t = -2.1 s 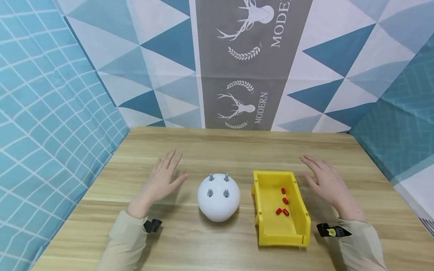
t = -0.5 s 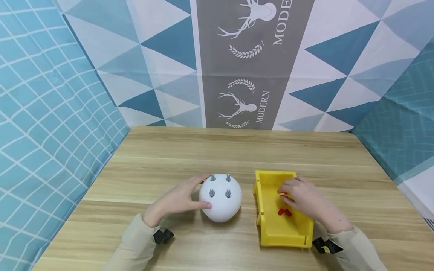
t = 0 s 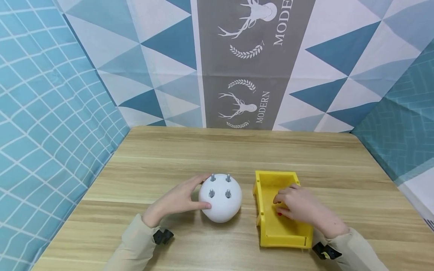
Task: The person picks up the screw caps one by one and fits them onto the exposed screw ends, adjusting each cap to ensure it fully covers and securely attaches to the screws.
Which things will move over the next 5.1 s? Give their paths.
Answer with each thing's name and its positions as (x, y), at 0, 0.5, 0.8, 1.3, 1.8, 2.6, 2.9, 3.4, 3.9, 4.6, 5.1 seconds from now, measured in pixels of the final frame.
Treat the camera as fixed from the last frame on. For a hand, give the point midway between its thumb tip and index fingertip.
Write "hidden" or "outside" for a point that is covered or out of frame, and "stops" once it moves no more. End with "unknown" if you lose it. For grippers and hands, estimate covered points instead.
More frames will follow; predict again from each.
small red screw cap: (280, 214) (280, 212) (280, 211) (280, 210) (279, 209) (276, 204) (277, 202) (279, 199) (276, 192) (263, 182) (256, 176)
right hand: (274, 210) (273, 212) (272, 211) (278, 213) (277, 212) (274, 207) (274, 206) (276, 204) (273, 198) (259, 186) (251, 180)

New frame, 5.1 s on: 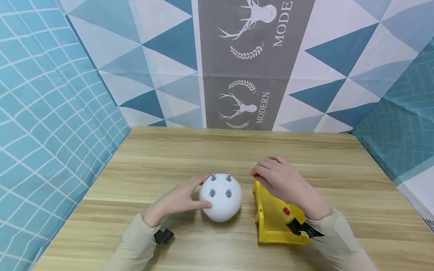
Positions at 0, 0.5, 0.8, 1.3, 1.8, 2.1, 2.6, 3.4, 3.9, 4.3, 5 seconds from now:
small red screw cap: (256, 175) (243, 171) (237, 170) (231, 169) (223, 171) (221, 171) (216, 171) (214, 173) stops
right hand: (251, 179) (237, 175) (231, 173) (224, 174) (216, 175) (215, 175) (210, 174) (207, 175) (207, 175) (207, 176) (207, 179)

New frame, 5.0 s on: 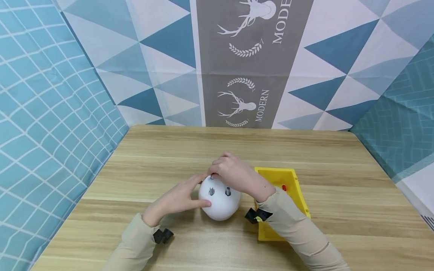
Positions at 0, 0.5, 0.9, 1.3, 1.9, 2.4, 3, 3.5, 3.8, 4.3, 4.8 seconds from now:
right hand: (206, 178) (206, 178) (206, 177) (208, 176) (217, 177) (225, 179) (236, 174) (248, 173) (254, 173) (261, 175) (266, 181)

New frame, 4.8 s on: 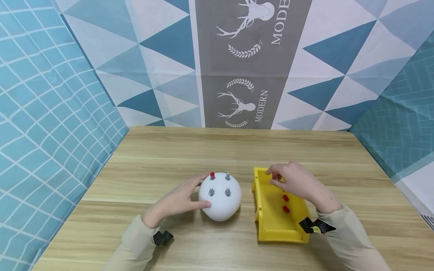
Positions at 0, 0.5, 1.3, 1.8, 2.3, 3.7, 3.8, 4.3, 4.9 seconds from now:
small red screw cap: (286, 209) (286, 209) (286, 209) (286, 209) hidden hidden hidden hidden (283, 194)
right hand: (266, 182) (271, 188) (274, 201) (277, 205) (279, 207) (280, 208) (280, 207) (279, 203) (280, 198)

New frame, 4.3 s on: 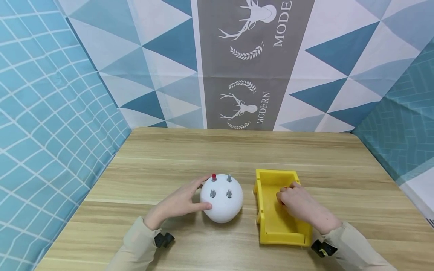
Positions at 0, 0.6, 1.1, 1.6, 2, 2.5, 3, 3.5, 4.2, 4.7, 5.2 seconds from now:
small red screw cap: hidden (285, 196) (282, 190) (279, 187) (273, 184) (264, 182) (257, 181) (250, 179) (241, 175) (235, 174) (232, 174)
right hand: (281, 205) (282, 200) (277, 195) (273, 192) (268, 190) (258, 187) (249, 186) (244, 185) (233, 180) (228, 179) (226, 179)

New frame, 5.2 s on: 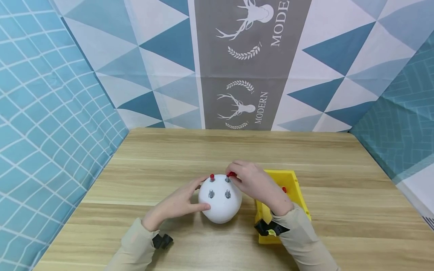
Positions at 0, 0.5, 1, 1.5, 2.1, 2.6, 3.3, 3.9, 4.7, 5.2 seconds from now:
right hand: (224, 179) (223, 180) (221, 180) (220, 179) (222, 178) (221, 180) (221, 182) (221, 181) (232, 182) (243, 184)

